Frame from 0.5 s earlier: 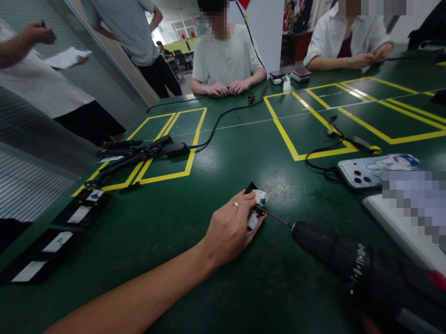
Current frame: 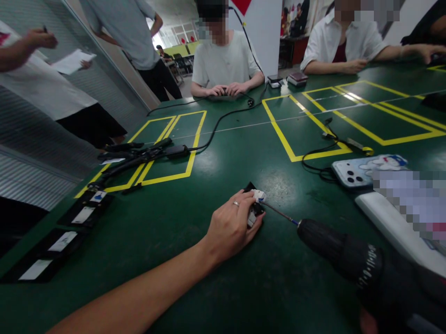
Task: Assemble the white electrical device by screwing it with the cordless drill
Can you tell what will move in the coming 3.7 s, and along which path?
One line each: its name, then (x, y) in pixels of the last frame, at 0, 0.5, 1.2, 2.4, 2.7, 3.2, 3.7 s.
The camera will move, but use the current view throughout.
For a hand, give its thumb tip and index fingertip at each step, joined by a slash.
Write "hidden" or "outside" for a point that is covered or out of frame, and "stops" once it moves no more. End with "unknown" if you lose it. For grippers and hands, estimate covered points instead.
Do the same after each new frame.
black cordless drill: hidden (346, 262) (284, 229) (305, 240) stops
white electrical device with black housing: (254, 205) (256, 208) (245, 209) stops
small black plastic part: hidden hidden (196, 191) (183, 188) (183, 188) (181, 190) (183, 192)
left hand: (260, 216)/(258, 201) (262, 223)/(263, 203) (208, 197)/(210, 182) (187, 190)/(196, 185) (185, 192)/(194, 185) (181, 195)/(190, 183) (219, 211)/(221, 185)

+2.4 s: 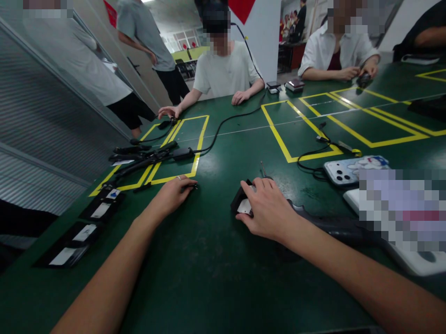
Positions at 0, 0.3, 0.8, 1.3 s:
left hand: (193, 188)/(201, 184) (192, 190)/(199, 183) (188, 192)/(196, 182) (223, 205)/(225, 183)

